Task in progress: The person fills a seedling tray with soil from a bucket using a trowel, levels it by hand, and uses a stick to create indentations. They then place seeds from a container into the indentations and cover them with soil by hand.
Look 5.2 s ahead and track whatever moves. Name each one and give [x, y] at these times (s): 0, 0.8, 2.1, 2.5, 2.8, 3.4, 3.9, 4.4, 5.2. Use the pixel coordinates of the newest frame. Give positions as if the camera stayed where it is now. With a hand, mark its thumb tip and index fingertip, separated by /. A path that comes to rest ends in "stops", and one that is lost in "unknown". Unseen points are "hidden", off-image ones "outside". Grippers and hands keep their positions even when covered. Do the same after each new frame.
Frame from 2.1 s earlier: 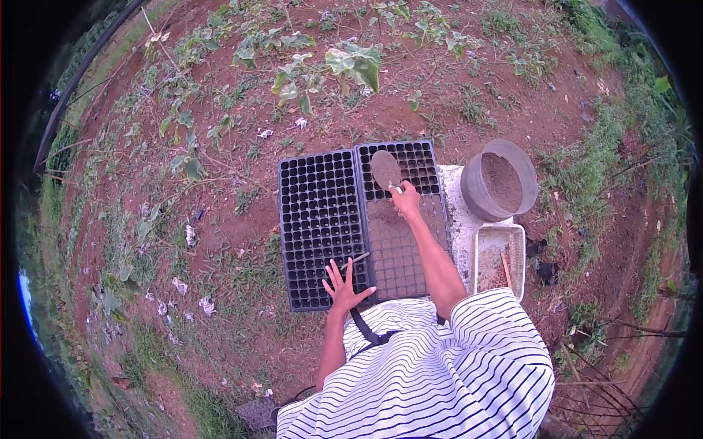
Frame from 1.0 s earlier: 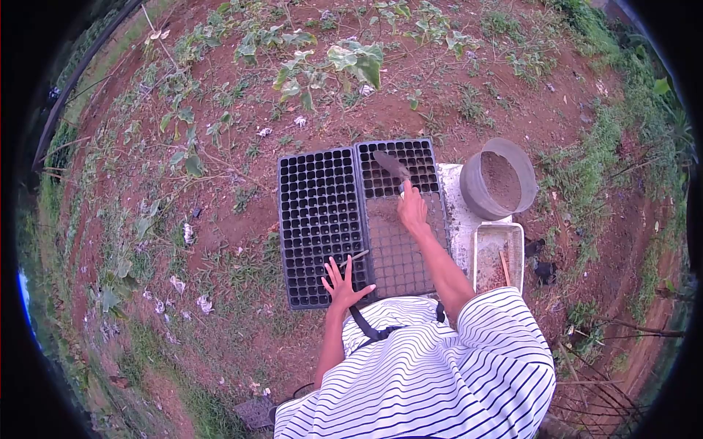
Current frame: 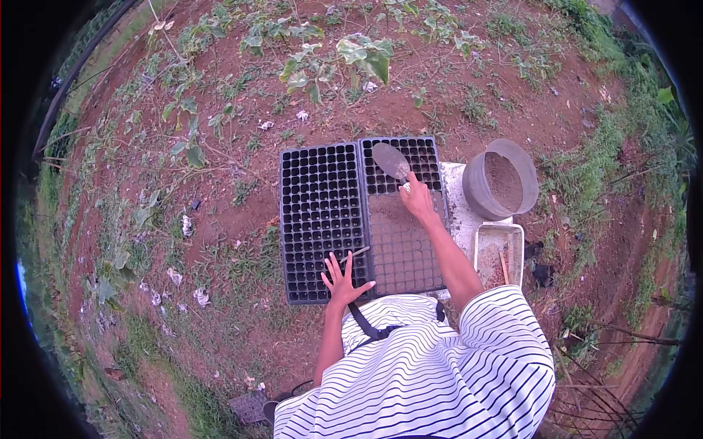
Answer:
metal garden trowel: [393, 165] [444, 153] [414, 151] [446, 160] [426, 168] [427, 174] [439, 181] [396, 172] [398, 150]
right hand: [400, 190]/[407, 180] [438, 172]/[449, 165] [419, 165]/[428, 164] [439, 173]/[450, 171] [427, 183]/[434, 184] [426, 189]/[433, 190] [435, 197]/[444, 197] [393, 191]/[403, 189] [399, 164]/[408, 162]

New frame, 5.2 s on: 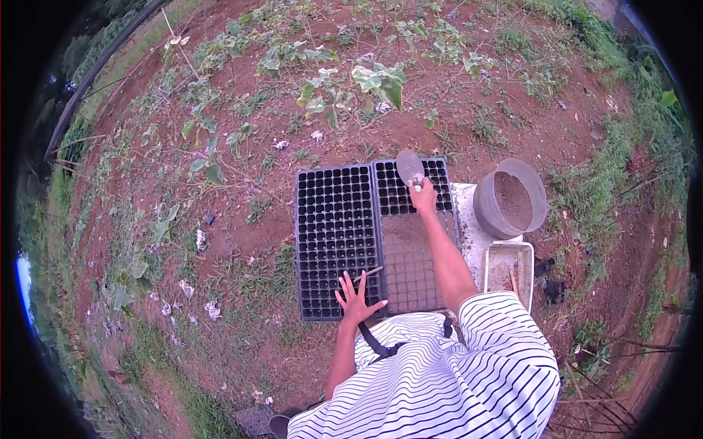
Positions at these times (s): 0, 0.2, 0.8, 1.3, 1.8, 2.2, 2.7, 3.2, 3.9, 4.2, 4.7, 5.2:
metal garden trowel: [411, 171] [400, 173] [447, 190] [522, 200] [509, 204] stops
thin gray stick: [369, 273] [369, 273] [369, 273] [369, 273] [371, 281] [406, 283] [414, 280] [422, 254] [424, 266] [421, 266] [416, 270] [424, 278]
right hand: [411, 186]/[420, 183] [406, 188]/[414, 183] [449, 217]/[455, 215] [528, 210]/[525, 210] [435, 287]/[437, 264] [426, 297]/[419, 279] [422, 288]/[423, 281] [418, 256]/[422, 251] [420, 267]/[426, 261] [415, 266]/[422, 264] [408, 272]/[416, 270] [415, 280]/[422, 279]

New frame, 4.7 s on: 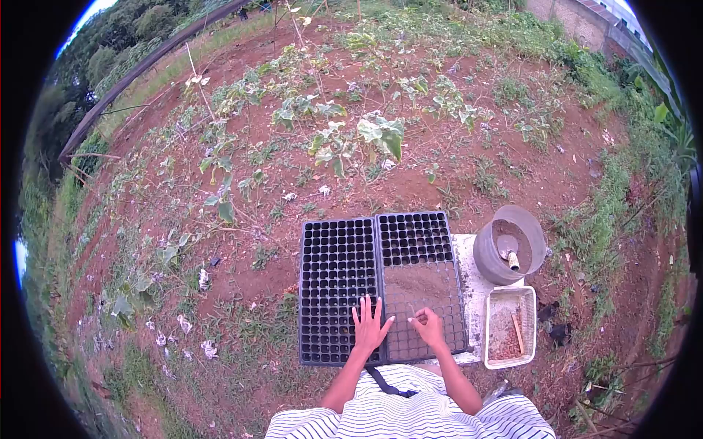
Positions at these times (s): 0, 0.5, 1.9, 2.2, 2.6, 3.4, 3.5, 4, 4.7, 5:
thin gray stick: [417, 317] [425, 325] [419, 288] [412, 279] [404, 275] [392, 261] [391, 260] [395, 290] [393, 277] [391, 276]
right hand: [409, 319]/[417, 317] [416, 327]/[423, 326] [418, 293]/[421, 285] [409, 285]/[413, 283] [403, 282]/[405, 281] [394, 268]/[395, 265] [393, 265]/[394, 262] [403, 295]/[400, 290] [398, 281]/[396, 279] [398, 281]/[396, 278]

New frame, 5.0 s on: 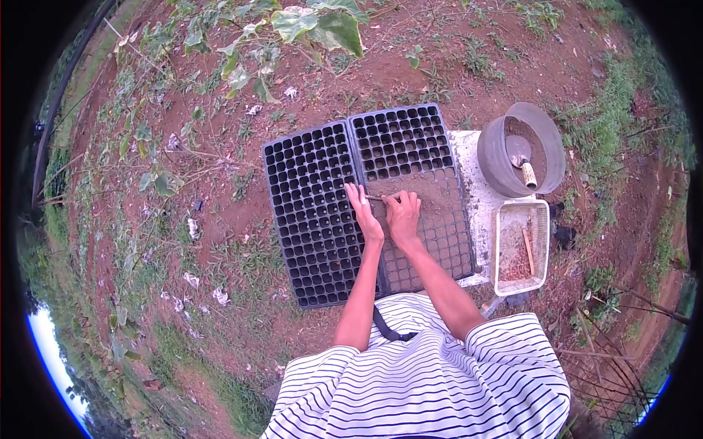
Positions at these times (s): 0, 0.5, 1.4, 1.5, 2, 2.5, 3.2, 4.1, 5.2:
thin gray stick: [379, 199] [383, 192] [388, 183] [385, 182] [386, 184] [377, 178] [416, 233] [385, 160] [407, 226]
left hand: [362, 199]/[348, 183] [360, 186]/[351, 170] [355, 205]/[354, 189] [355, 206]/[354, 190] [353, 206]/[350, 190] [381, 229]/[360, 211] unknown
right hand: [389, 202]/[385, 198] [383, 199]/[381, 194] [390, 191]/[393, 187] [386, 188]/[389, 184] [390, 190]/[391, 186] [382, 180]/[382, 179] [422, 240]/[421, 236] [390, 165]/[390, 165] [511, 260]/[513, 256]

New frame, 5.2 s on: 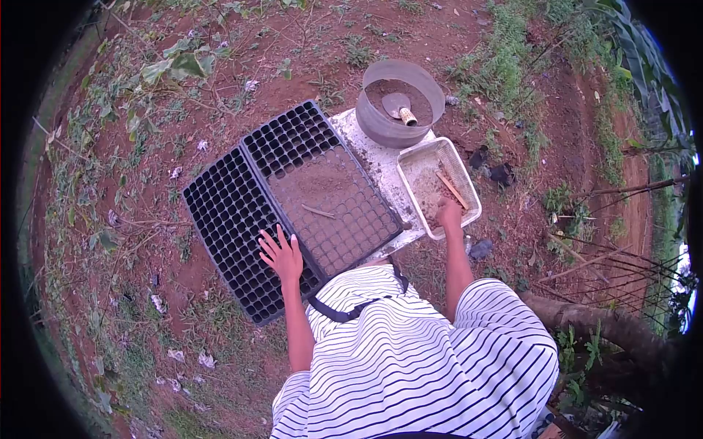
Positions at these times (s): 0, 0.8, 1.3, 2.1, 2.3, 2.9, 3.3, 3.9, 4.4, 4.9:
left hand: [293, 238]/[277, 226] [304, 228]/[293, 216] [335, 235]/[329, 224] [322, 231]/[320, 228] [322, 230]/[319, 229] [323, 231]/[320, 225] [318, 229]/[315, 228] stops
right hand: [439, 206]/[441, 202] [427, 196]/[428, 195] [336, 226]/[335, 226] [328, 232]/[325, 227] [328, 233]/[325, 227] [329, 229]/[328, 227] [327, 227]/[326, 226] [327, 226]/[326, 224] stops

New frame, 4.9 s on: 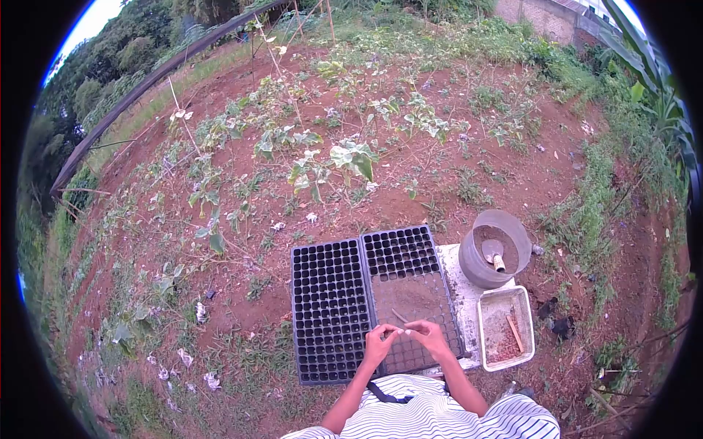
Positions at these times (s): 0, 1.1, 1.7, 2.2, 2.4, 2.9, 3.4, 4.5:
left hand: [400, 331]/[397, 331] [401, 334]/[398, 331] [400, 333]/[397, 330] [401, 336]/[398, 332] [402, 335]/[400, 332] [399, 333]/[398, 332] [398, 334]/[394, 333] [379, 305]/[367, 290]
right hand: [407, 333]/[407, 326] [407, 334]/[406, 329] [406, 336]/[404, 330] [407, 337]/[407, 332] [406, 337]/[407, 331] [403, 336]/[403, 330] [403, 334]/[404, 331] [378, 280]/[378, 278]

